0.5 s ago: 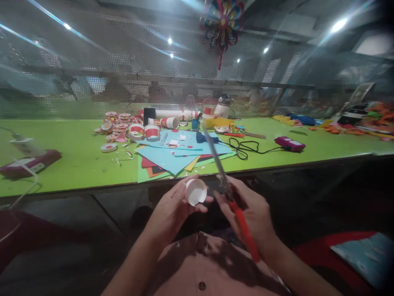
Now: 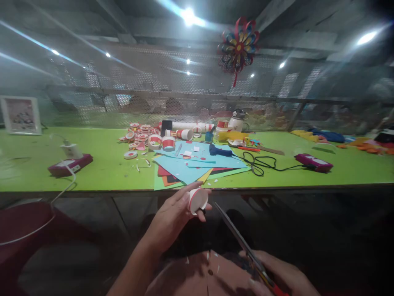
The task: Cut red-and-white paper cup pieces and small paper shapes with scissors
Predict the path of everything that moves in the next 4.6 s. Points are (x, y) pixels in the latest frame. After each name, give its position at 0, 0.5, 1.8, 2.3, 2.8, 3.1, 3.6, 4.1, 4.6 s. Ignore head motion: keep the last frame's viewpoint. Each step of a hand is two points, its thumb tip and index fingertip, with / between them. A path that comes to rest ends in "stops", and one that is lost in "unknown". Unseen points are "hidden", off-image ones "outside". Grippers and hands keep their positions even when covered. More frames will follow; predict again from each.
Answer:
scissors with red and yellow handles: (245, 231) (246, 260) hidden (246, 260) (246, 260) (245, 260) (243, 259) (242, 260) (249, 261)
left hand: (192, 194)/(202, 183) (200, 202)/(211, 190) (195, 209)/(203, 185) (195, 209)/(201, 185) (196, 208)/(206, 192) (196, 208)/(206, 194) (198, 210)/(207, 194) (196, 209)/(205, 194) (192, 210)/(205, 197)

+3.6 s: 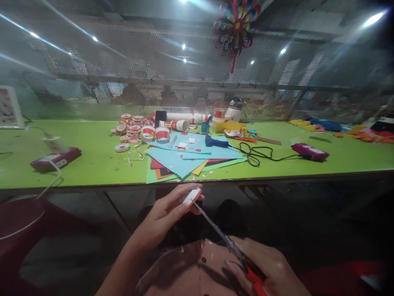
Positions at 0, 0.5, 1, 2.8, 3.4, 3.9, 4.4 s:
right hand: (229, 265)/(223, 259) (227, 268)/(218, 259) (239, 273)/(225, 266) (238, 270)/(223, 259) (239, 267)/(223, 261) (241, 267)/(223, 257) (236, 266)/(227, 265)

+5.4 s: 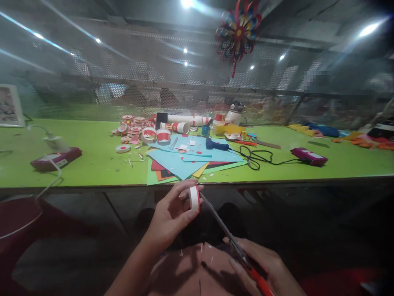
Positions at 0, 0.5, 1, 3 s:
left hand: (197, 211)/(197, 186) (200, 213)/(199, 186) (200, 216)/(200, 191) (179, 191)/(200, 197)
right hand: (232, 263)/(220, 252) (233, 266)/(223, 242) (238, 270)/(226, 243) unknown

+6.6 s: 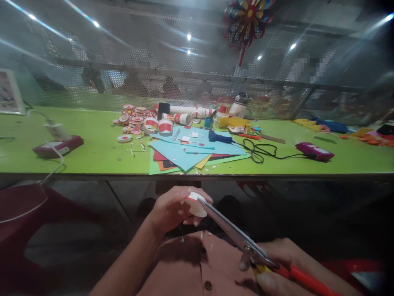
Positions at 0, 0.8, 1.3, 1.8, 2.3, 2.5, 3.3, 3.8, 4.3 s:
red-and-white paper cup base: (197, 204) (191, 193) (206, 202) (208, 206) (195, 190) (191, 188) (188, 184) (190, 186) (192, 186)
scissors with red and yellow handles: (251, 248) (240, 205) (235, 186) (233, 187) (239, 220) (235, 234) (238, 226) (239, 223) (240, 222)
left hand: (192, 192)/(211, 204) (185, 189)/(203, 186) (209, 216)/(220, 192) (211, 214)/(219, 198) (195, 200)/(198, 179) (195, 196)/(195, 175) (191, 193)/(189, 168) (192, 197)/(188, 170) (197, 197)/(192, 172)

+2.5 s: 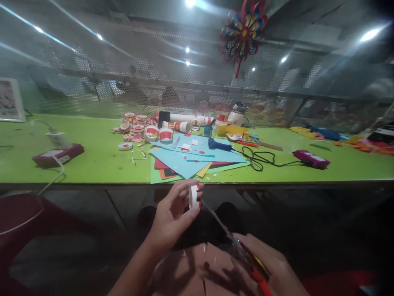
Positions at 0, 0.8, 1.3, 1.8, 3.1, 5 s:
red-and-white paper cup base: (194, 197) (191, 193) (192, 195) (195, 195) (196, 196) (204, 206)
scissors with red and yellow handles: (239, 246) (241, 237) (243, 234) (244, 233) (249, 233) (260, 236)
left hand: (198, 206)/(198, 185) (194, 202)/(191, 177) (194, 206)/(190, 179) (200, 207)/(194, 181) (203, 206)/(192, 182) (210, 212)/(205, 191)
right hand: (236, 264)/(228, 254) (258, 256)/(236, 227) (258, 259)/(239, 224) (258, 257)/(238, 220) (264, 257)/(245, 221) (263, 250)/(250, 247)

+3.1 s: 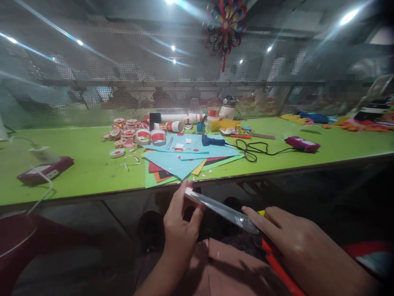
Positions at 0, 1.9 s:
red-and-white paper cup base: (191, 195) (200, 204)
scissors with red and yellow handles: (247, 224) (257, 226)
left hand: (200, 204)/(187, 181) (206, 209)/(201, 189)
right hand: (263, 246)/(243, 213) (261, 240)/(248, 239)

